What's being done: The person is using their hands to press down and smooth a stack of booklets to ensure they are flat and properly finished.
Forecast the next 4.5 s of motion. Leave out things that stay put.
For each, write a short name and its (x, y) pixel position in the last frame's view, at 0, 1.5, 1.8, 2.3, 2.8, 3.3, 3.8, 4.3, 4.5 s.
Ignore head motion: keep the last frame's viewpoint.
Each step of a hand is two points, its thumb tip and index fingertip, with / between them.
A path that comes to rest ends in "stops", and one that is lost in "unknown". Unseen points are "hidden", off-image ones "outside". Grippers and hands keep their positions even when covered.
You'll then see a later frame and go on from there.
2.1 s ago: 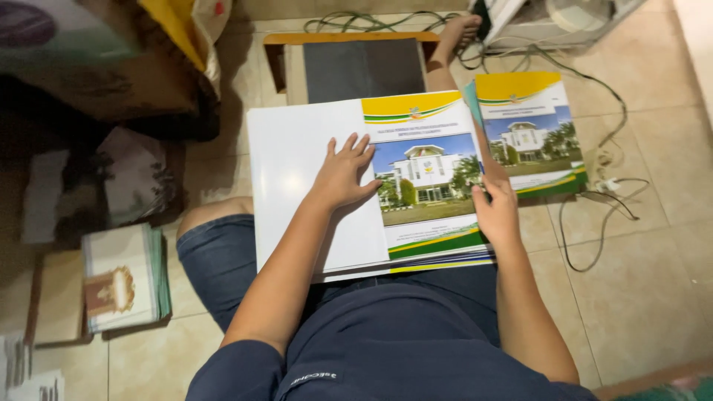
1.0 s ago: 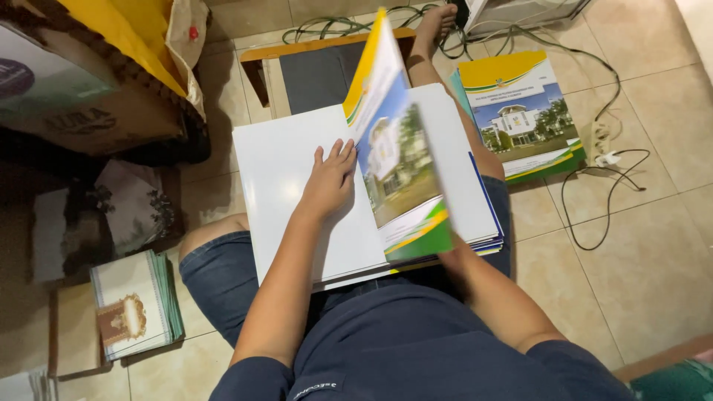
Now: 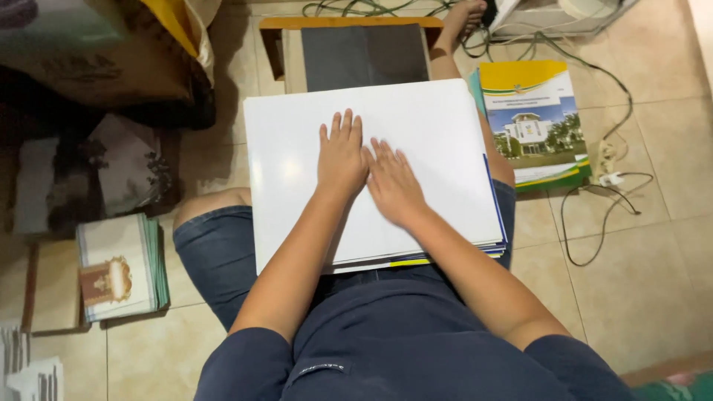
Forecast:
left hand: (362, 150)/(358, 120) (359, 139)/(351, 118) (353, 134)/(346, 110) (351, 135)/(345, 112) (352, 133)/(345, 113) (357, 136)/(350, 115) (356, 144)/(351, 122) (396, 192)/(394, 163) (383, 128)/(372, 103)
right hand: (370, 174)/(366, 149) (366, 200)/(369, 167) (350, 111)/(362, 85) (366, 211)/(372, 176) (355, 122)/(368, 94) (369, 178)/(371, 143) (392, 125)/(409, 104) (403, 134)/(419, 114) (403, 138)/(419, 117)

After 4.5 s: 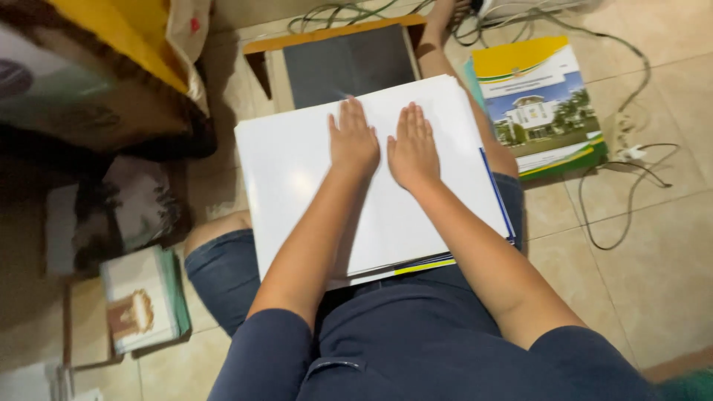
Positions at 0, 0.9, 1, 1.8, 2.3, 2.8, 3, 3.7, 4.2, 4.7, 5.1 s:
left hand: (371, 129)/(357, 104) (348, 161)/(340, 135) (346, 158)/(338, 134) (343, 157)/(333, 132) stops
right hand: (392, 137)/(405, 112) (362, 181)/(357, 149) (352, 145)/(348, 115) (356, 147)/(358, 119) (394, 186)/(389, 161) (492, 290)/(492, 279) (487, 311)/(488, 310) (497, 250)/(505, 252) (490, 305)/(489, 308) (467, 283)/(473, 285) (358, 139)/(348, 119)

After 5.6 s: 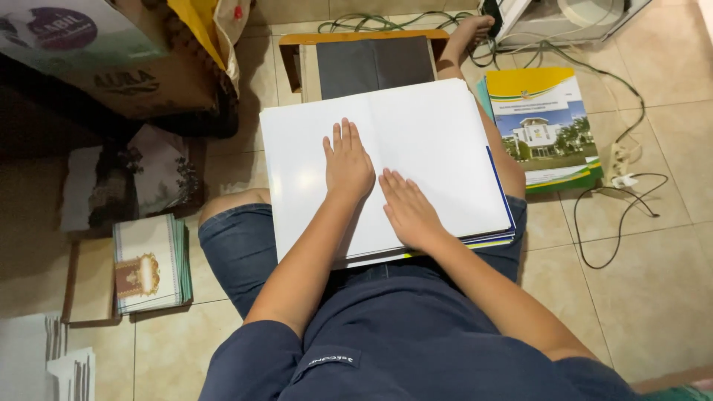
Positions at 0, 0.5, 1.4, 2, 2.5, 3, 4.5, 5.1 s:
right hand: (387, 205)/(381, 177) (384, 137)/(380, 116) (387, 183)/(376, 159) (381, 185)/(378, 159) (365, 119)/(366, 98) (383, 207)/(383, 177) (367, 142)/(369, 117) (390, 166)/(394, 136)

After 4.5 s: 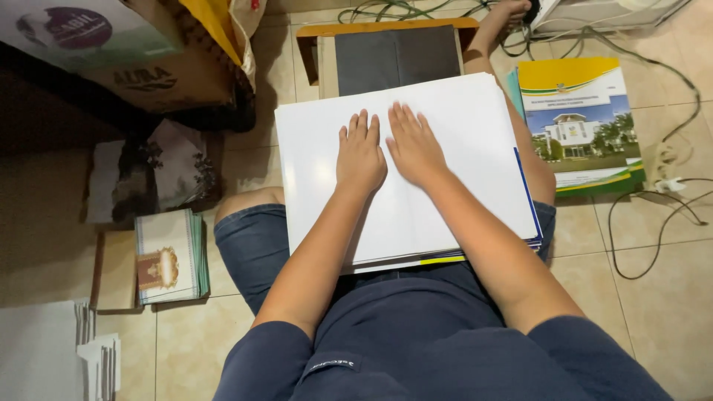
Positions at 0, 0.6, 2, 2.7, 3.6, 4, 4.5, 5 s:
yellow and green booklet with building photo: (399, 173) (401, 172) (402, 173) (397, 171) (349, 180) stops
yellow and green booklet with building photo: (579, 125) (579, 125) (590, 122) (532, 100) (474, 146) (464, 162) (465, 161) (440, 153)
left hand: (373, 145)/(375, 119) (376, 145)/(378, 118) (378, 147)/(381, 120) (378, 142)/(382, 116) (404, 152)/(396, 125) (410, 167)/(401, 128) (412, 169)/(400, 129) (379, 151)/(399, 124)
right hand: (388, 138)/(391, 111) (412, 163)/(417, 132) (565, 197)/(561, 182) (543, 167)/(540, 167) (549, 182)/(547, 174) (537, 187)/(533, 167) (549, 170)/(522, 156) (435, 185)/(429, 160)

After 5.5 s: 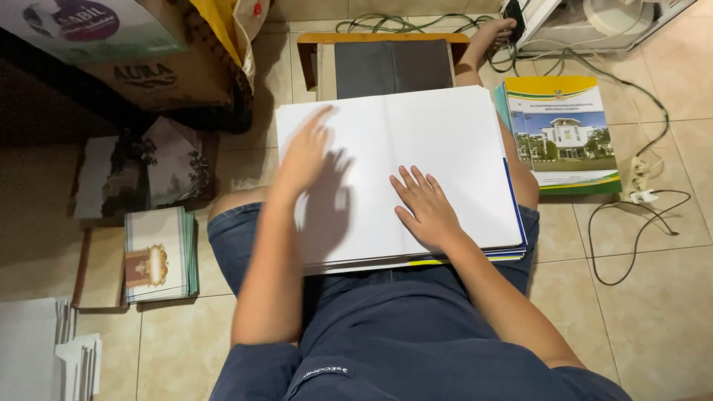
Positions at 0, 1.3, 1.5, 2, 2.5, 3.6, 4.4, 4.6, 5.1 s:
left hand: (320, 138)/(334, 111) (376, 149)/(378, 126) (380, 148)/(379, 125) (376, 155)/(378, 125) stops
right hand: (395, 209)/(390, 178) (382, 125)/(383, 102) (385, 144)/(385, 120) (387, 157)/(390, 130) (388, 182)/(389, 152) (395, 207)/(393, 177) (399, 228)/(396, 196) (394, 196)/(392, 166) (390, 165)/(387, 137)

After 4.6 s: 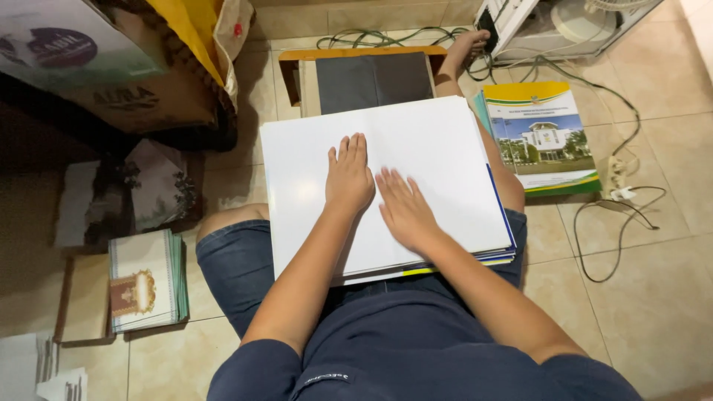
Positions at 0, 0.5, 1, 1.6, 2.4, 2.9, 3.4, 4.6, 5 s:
left hand: (361, 167)/(361, 139) (362, 168)/(362, 139) (361, 167)/(361, 138) (360, 169)/(359, 140) (358, 166)/(356, 139) (355, 163)/(354, 136) (378, 171)/(376, 145) (381, 132)/(373, 110) (392, 217)/(387, 189)
right hand: (382, 205)/(377, 177) (375, 176)/(371, 148) (374, 174)/(373, 147) (385, 219)/(386, 189) (385, 221)/(382, 191) (362, 132)/(365, 110) (429, 216)/(434, 187) stops

